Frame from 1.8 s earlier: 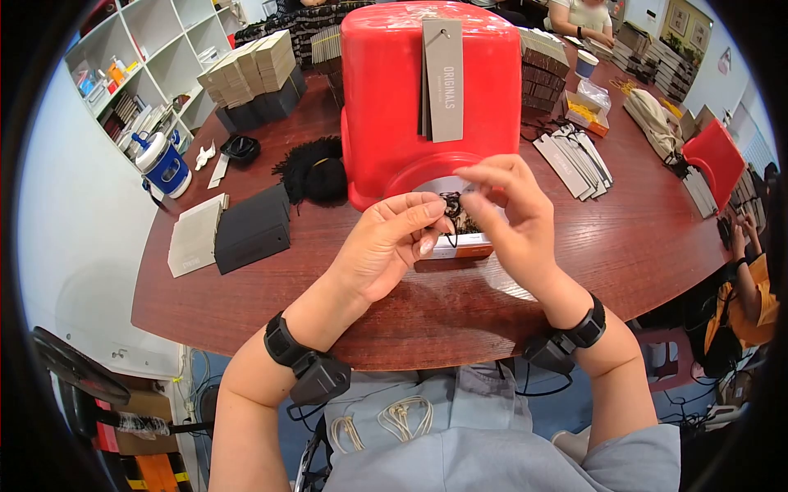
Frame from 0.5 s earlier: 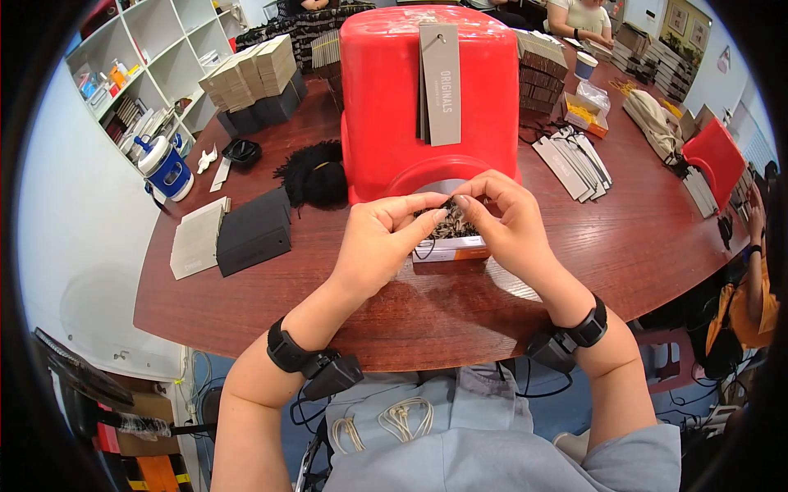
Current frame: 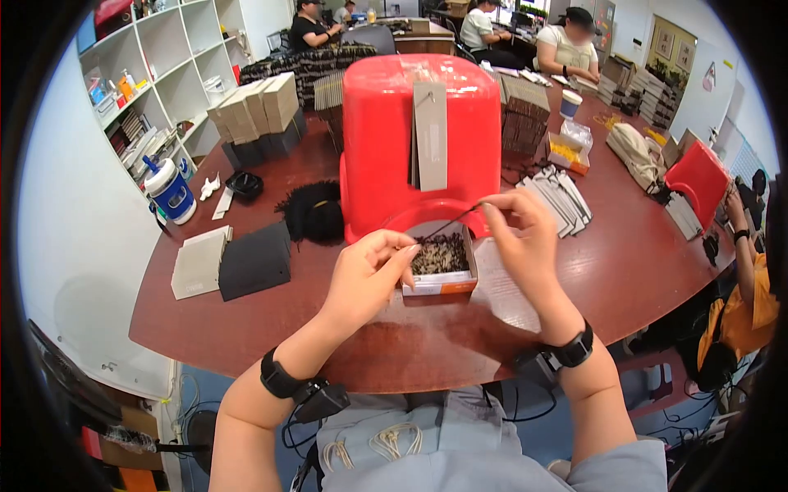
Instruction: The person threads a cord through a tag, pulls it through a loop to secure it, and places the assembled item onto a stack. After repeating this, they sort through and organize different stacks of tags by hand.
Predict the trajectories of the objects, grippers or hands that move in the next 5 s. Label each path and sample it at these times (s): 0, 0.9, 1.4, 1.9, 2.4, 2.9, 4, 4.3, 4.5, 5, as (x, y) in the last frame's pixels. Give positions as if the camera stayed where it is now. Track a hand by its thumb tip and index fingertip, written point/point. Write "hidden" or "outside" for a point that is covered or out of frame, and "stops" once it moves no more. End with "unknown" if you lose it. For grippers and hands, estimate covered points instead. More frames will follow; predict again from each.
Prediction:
black cord: (449, 224) (458, 172) (461, 169) (468, 187) (477, 163) (445, 104) (457, 128) (452, 127) (453, 124) (459, 122)
gray ORIGINALS tag with black backing card: (430, 137) (430, 137) (438, 135) (440, 143) (432, 139) (432, 139) (420, 147) (404, 126) (405, 128) (418, 145)
left hand: (413, 250)/(418, 253) (408, 183)/(406, 172) (424, 181)/(423, 171) (435, 152)/(440, 159) (427, 150)/(431, 159) (428, 150)/(433, 160) (411, 159)/(411, 136) (375, 144)/(391, 119) (377, 148)/(389, 126) (418, 131)/(425, 107)
right hand: (489, 208)/(489, 206) (463, 166)/(469, 157) (461, 164)/(468, 166) (463, 173)/(462, 183) (445, 98)/(441, 91) (453, 102)/(451, 99) (455, 116)/(439, 124) (450, 119)/(434, 123) (451, 117)/(436, 121) (456, 119)/(442, 125)

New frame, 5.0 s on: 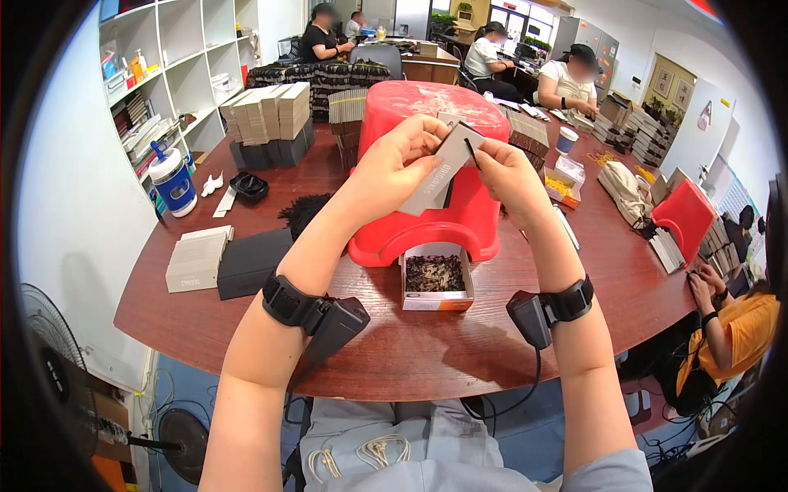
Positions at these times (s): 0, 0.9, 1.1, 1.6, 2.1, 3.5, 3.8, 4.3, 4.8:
black cord: (474, 154) (489, 172) (465, 195) (489, 208) (466, 206) hidden hidden hidden hidden
gray ORIGINALS tag with black backing card: (440, 171) (427, 241) (423, 249) (423, 275) (468, 261) hidden hidden hidden hidden
black cord: hidden hidden hidden hidden hidden hidden hidden (340, 303) (380, 305)
left hand: (441, 159)/(449, 138) (426, 229)/(436, 209) (421, 231)/(427, 209) (429, 261)/(437, 244) (460, 238)/(460, 227) (323, 228)/(323, 228) (324, 232)/(324, 229) (326, 237)/(323, 237) (364, 272)/(393, 290)
right hand: (472, 151)/(458, 154) (553, 135)/(545, 126) (489, 208)/(477, 165) (547, 164)/(551, 160) (529, 207)/(514, 212) (335, 255)/(341, 249) (333, 247)/(340, 243) (360, 316)/(368, 311) (397, 319)/(403, 314)

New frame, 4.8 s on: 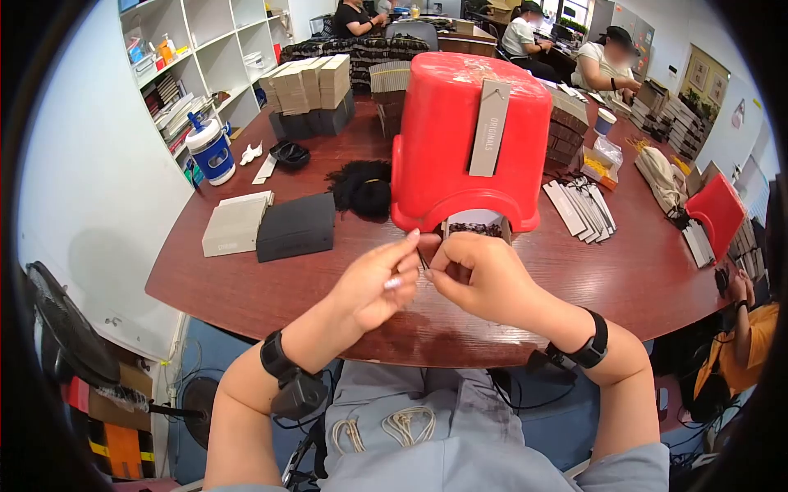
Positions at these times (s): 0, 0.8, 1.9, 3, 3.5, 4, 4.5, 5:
black cord: (425, 263) (449, 190) (483, 212) (472, 205) (488, 216) (490, 220) (481, 231) (486, 253)
left hand: (410, 231)/(437, 250) (449, 199)/(461, 204) (474, 223)/(482, 232) (469, 216)/(475, 218) (480, 227)/(493, 234) (481, 227)/(494, 236) (474, 229)/(474, 197) (481, 240)/(485, 245)
right hand: (443, 277)/(448, 272) (492, 233)/(493, 227) (498, 212)/(502, 210) (492, 228)/(495, 216) (503, 215)/(502, 211) (507, 208)/(512, 201) (497, 217)/(510, 211) (494, 221)/(510, 211)

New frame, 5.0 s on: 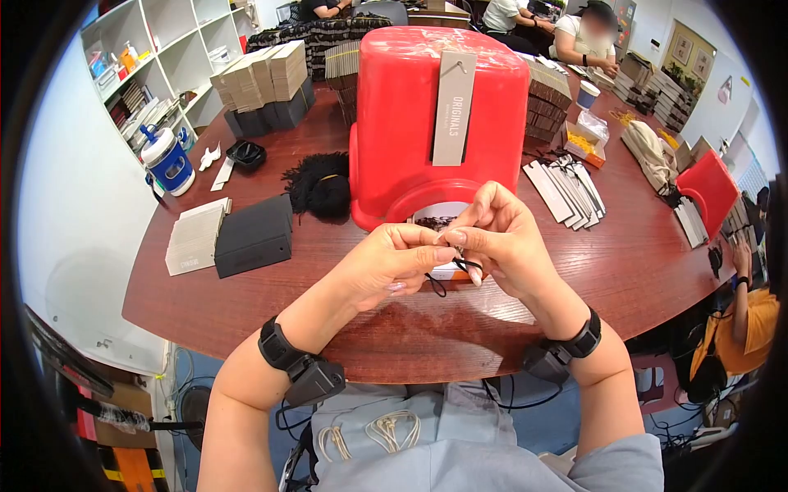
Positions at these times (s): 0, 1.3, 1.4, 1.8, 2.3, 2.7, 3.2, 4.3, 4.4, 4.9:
black cord: (453, 266) (448, 247) (451, 247) (445, 236) (442, 243) (445, 228) (445, 228) (439, 216) (461, 224) (482, 184)
left hand: (445, 250)/(451, 254) (440, 229)/(446, 235) (447, 238)/(451, 242) (445, 245)/(446, 236) (433, 223)/(440, 223) (431, 219)/(435, 221) (431, 227)/(437, 217) (427, 219)/(432, 219) (447, 225)/(450, 225) (470, 125)/(427, 106)
right hand: (460, 228)/(481, 213) (476, 229)/(478, 193) (477, 226)/(477, 190) (461, 227)/(467, 203) (457, 232)/(458, 219) (462, 213)/(452, 207) (453, 228)/(439, 224) (510, 183)/(516, 177) (483, 203)/(480, 164) (490, 175)/(484, 202)

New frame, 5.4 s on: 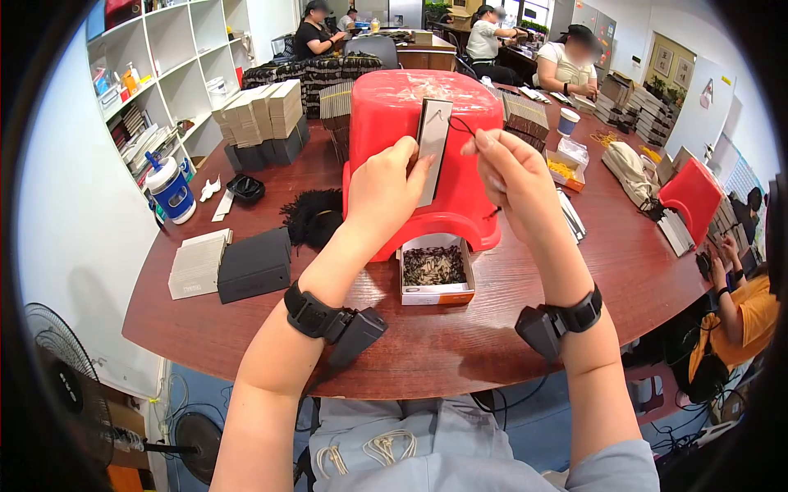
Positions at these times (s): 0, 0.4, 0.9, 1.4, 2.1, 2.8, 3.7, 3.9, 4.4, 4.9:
black cord: (473, 138) (455, 138) (456, 138) (458, 138) (458, 138) (457, 136) (470, 154) (462, 164) (483, 152) (463, 218)
gray ORIGINALS tag with black backing card: (431, 153) (432, 156) (444, 158) (445, 156) (447, 156) (452, 151) (438, 172) (430, 196) (416, 229) (421, 274)
left hand: (431, 157)/(409, 164) (429, 161)/(413, 167) (415, 144)/(410, 120) (414, 131)/(416, 101) (422, 126)/(418, 107) (442, 160)/(439, 153) (438, 171)/(443, 142) (426, 196)/(432, 171) (417, 223)/(423, 196) (430, 263)/(434, 240)
right hand: (484, 134)/(467, 154) (462, 139)/(452, 157) (449, 151)/(455, 166) (450, 151)/(455, 163) (452, 151)/(455, 164) (460, 151)/(464, 153) (471, 131)/(461, 138) (457, 127)/(449, 133) (547, 116)/(536, 110) (468, 199)/(458, 183)

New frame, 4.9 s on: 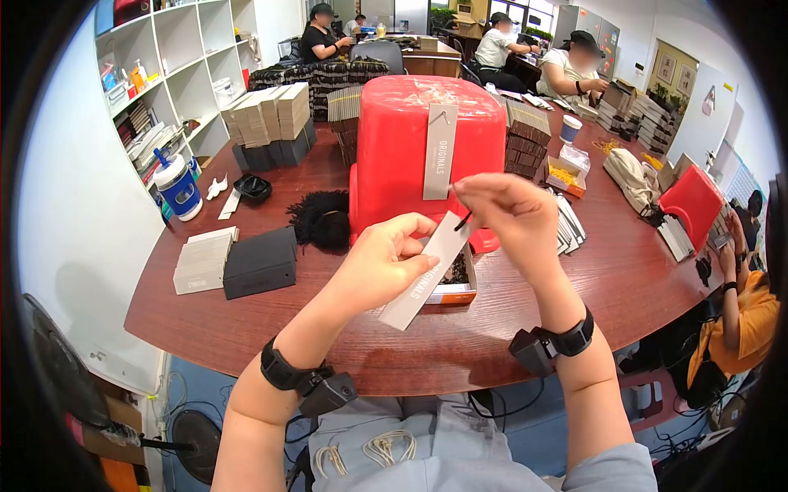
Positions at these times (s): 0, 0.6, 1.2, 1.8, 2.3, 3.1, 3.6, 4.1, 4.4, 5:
black cord: (467, 218) (493, 207) hidden hidden hidden hidden hidden hidden hidden hidden
gray ORIGINALS tag with black backing card: (426, 271) (434, 297) (548, 198) hidden hidden hidden hidden hidden hidden hidden
black cord: hidden hidden hidden hidden hidden hidden (354, 291) (397, 280) (402, 256) (406, 223)
left hand: (434, 261)/(438, 239) (445, 279)/(451, 261) (405, 256)/(409, 246) (316, 229)/(318, 225) (323, 233)/(323, 226) (327, 237)/(327, 231) (327, 232)/(323, 230) (391, 246)/(412, 262) (378, 204)/(393, 206) (408, 234)/(421, 235)
right hand: (471, 200)/(462, 184) (531, 167)/(525, 161) (559, 204)/(555, 212) (511, 227)/(517, 225) (336, 242)/(342, 236) (337, 249)/(344, 246) (381, 301)/(390, 299) (408, 283)/(418, 277) (438, 311)/(451, 305) (441, 277)/(443, 268)

